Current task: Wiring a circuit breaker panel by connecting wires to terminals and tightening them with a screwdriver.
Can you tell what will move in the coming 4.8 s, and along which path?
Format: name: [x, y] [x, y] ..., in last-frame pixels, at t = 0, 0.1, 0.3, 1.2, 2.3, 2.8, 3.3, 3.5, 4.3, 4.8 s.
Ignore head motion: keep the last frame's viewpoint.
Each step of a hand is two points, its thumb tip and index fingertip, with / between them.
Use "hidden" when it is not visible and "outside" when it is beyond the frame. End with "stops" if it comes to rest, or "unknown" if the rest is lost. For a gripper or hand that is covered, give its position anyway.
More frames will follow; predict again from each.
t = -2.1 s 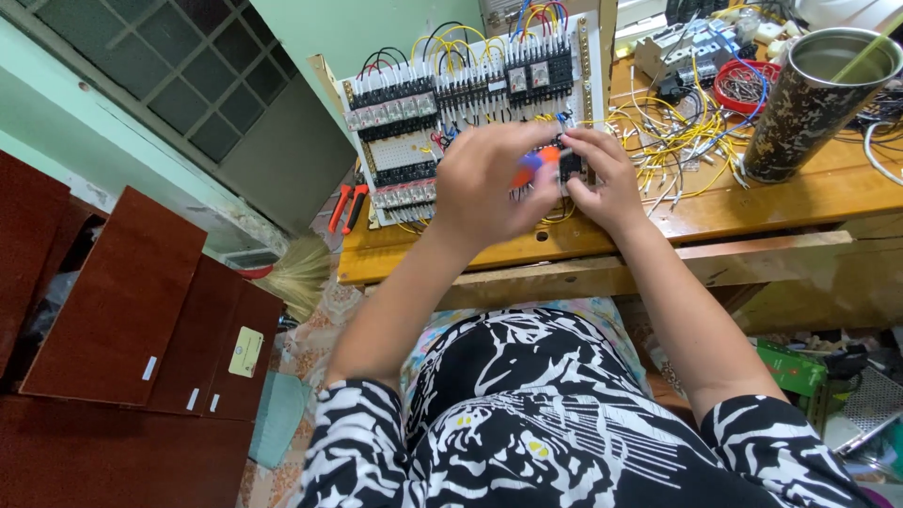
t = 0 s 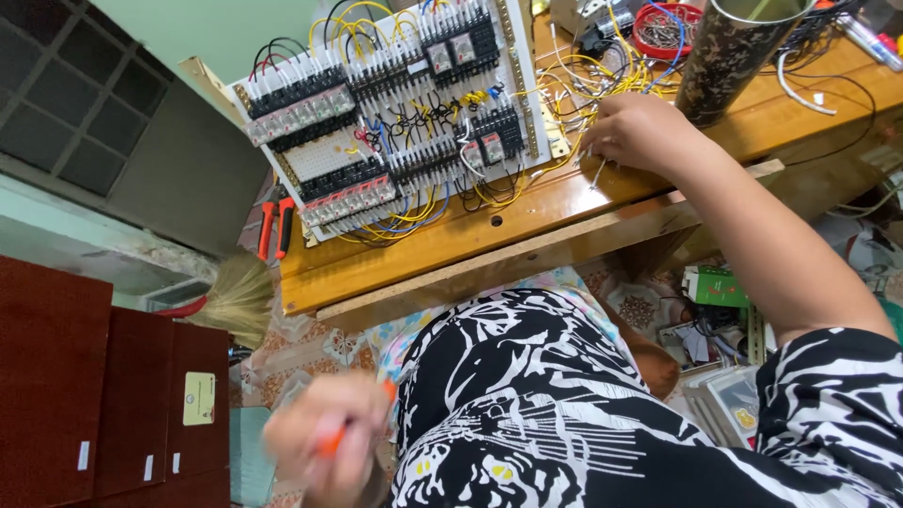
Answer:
orange and blue screwdriver: [353, 421] [360, 389] [377, 375] [394, 352] [407, 361] stops
short yellow wire with white ends: hidden hidden hidden [581, 63] hidden [518, 234] [509, 230] [515, 229] stops
left hand: [361, 429]/[338, 443] [369, 380]/[360, 380] [368, 355]/[365, 352] [417, 348]/[415, 342] [432, 354]/[429, 345] stops
right hand: [594, 147]/[583, 144] [590, 148]/[581, 149] [591, 113]/[585, 106] [600, 71]/[595, 70] unknown

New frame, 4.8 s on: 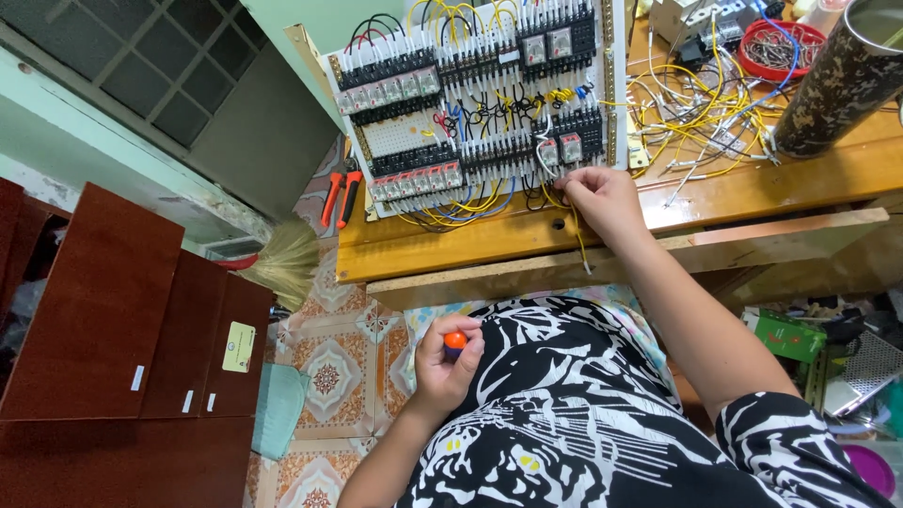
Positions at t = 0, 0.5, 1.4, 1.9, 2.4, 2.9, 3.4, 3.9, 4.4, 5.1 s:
orange and blue screwdriver: [454, 343] [454, 342] [510, 242] [555, 190] [565, 186] [575, 183] [574, 172] [575, 171] [573, 173] hidden
short yellow wire with white ends: [578, 230] [565, 231] [583, 253] [584, 261] [584, 262] [586, 265] hidden hidden hidden hidden
left hand: [479, 340]/[478, 327] [476, 338]/[475, 323] [518, 262]/[489, 250] [563, 208]/[557, 192] [596, 187]/[591, 176] [583, 197]/[603, 157] [577, 184]/[570, 136] [584, 185]/[574, 141] [578, 185]/[570, 146] [589, 190]/[592, 151]

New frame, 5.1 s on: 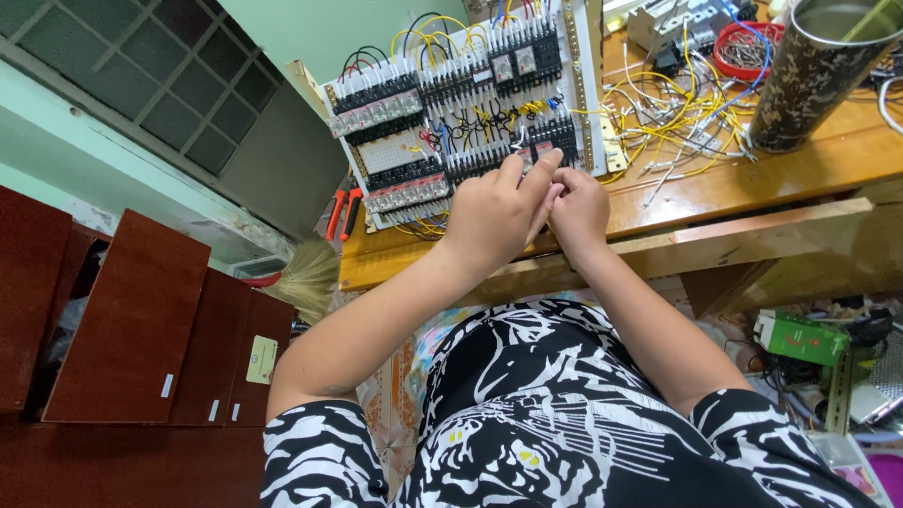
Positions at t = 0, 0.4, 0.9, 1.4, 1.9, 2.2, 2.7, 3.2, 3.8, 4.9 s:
orange and blue screwdriver: hidden hidden hidden hidden [535, 183] [541, 183] [544, 196] [549, 200] [542, 201] [537, 200]
left hand: [554, 190]/[554, 155] [543, 200]/[555, 171] [550, 191]/[567, 168] [555, 195]/[569, 151] [554, 206]/[558, 169] [554, 215]/[568, 195] [554, 228]/[570, 215] [559, 231]/[573, 219] [550, 224]/[566, 201] [538, 224]/[562, 203]

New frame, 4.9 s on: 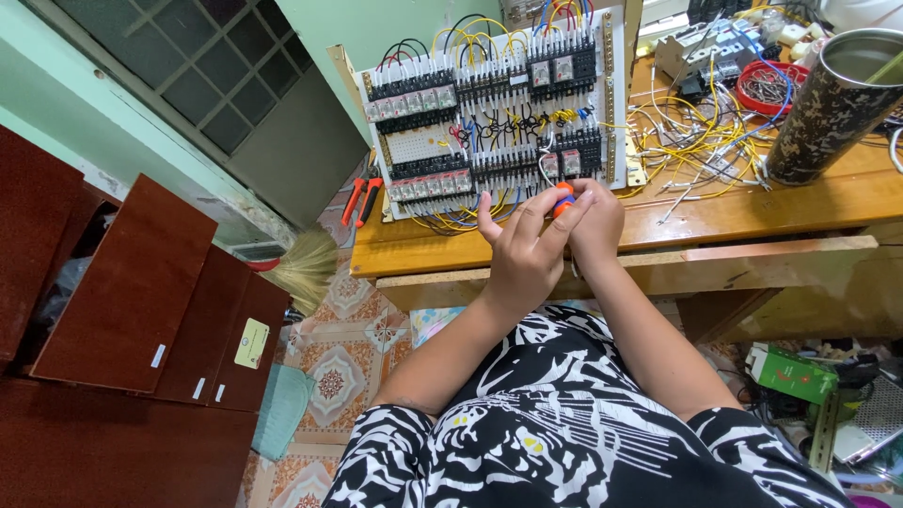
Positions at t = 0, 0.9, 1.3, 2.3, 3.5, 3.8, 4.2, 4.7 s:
short yellow wire with white ends: [574, 265] [589, 211] [586, 195] [578, 156] [570, 159] stops
left hand: [562, 221]/[589, 200] [558, 217]/[584, 198] [559, 219]/[582, 198] [570, 225]/[576, 204] [568, 232]/[581, 214] [571, 232]/[582, 216] stops
right hand: [564, 195]/[565, 190] [583, 245]/[593, 245] [597, 187]/[598, 185] [582, 131]/[573, 127] [571, 132]/[570, 131] stops

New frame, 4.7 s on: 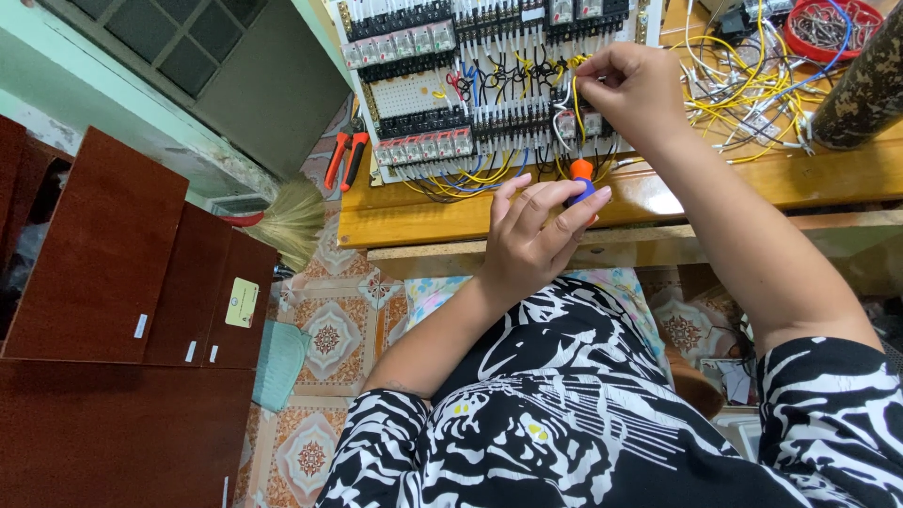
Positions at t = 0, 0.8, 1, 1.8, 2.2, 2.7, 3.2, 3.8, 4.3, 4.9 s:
orange and blue screwdriver: [581, 175] [585, 175] [586, 159] [574, 115] [593, 128] [591, 140] [576, 113] [498, 199] [499, 217] [510, 229]
short yellow wire with white ends: [577, 110] [580, 111] [584, 113] [591, 107] [590, 98] [585, 96] [576, 89] [578, 112] stops
left hand: [587, 212]/[603, 195] [587, 212]/[608, 196] [587, 194]/[598, 172] [568, 141]/[569, 107] [575, 164]/[614, 145] [587, 150]/[613, 129] [598, 144]/[605, 93] [491, 224]/[481, 204] [490, 243]/[476, 221] [502, 252]/[486, 232]

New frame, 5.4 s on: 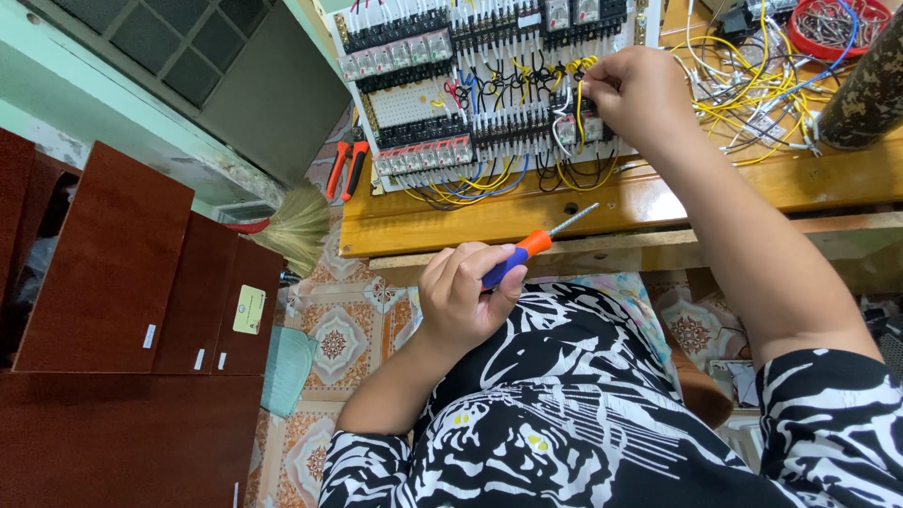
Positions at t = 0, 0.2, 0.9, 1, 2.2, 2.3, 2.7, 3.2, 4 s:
orange and blue screwdriver: [529, 248] [526, 227] [520, 230] [521, 224] [526, 144] [529, 144] [535, 176] [566, 221] [555, 134]
short yellow wire with white ends: [578, 116] [579, 115] [577, 116] [578, 117] [595, 188] stops
left hand: [520, 274]/[502, 252] [518, 259]/[493, 244] [512, 259]/[488, 245] [515, 253]/[488, 237] [531, 170]/[517, 151] [535, 172]/[520, 152] [539, 203]/[526, 185] [558, 247]/[551, 236] [559, 161]/[551, 150]
right hand: [587, 85]/[583, 85] [588, 84]/[585, 89] [590, 86]/[584, 89] [592, 88]/[583, 89] [612, 88]/[617, 81] [623, 114]/[631, 101] [594, 206]/[600, 191] [603, 199]/[604, 189] [622, 172]/[618, 169]

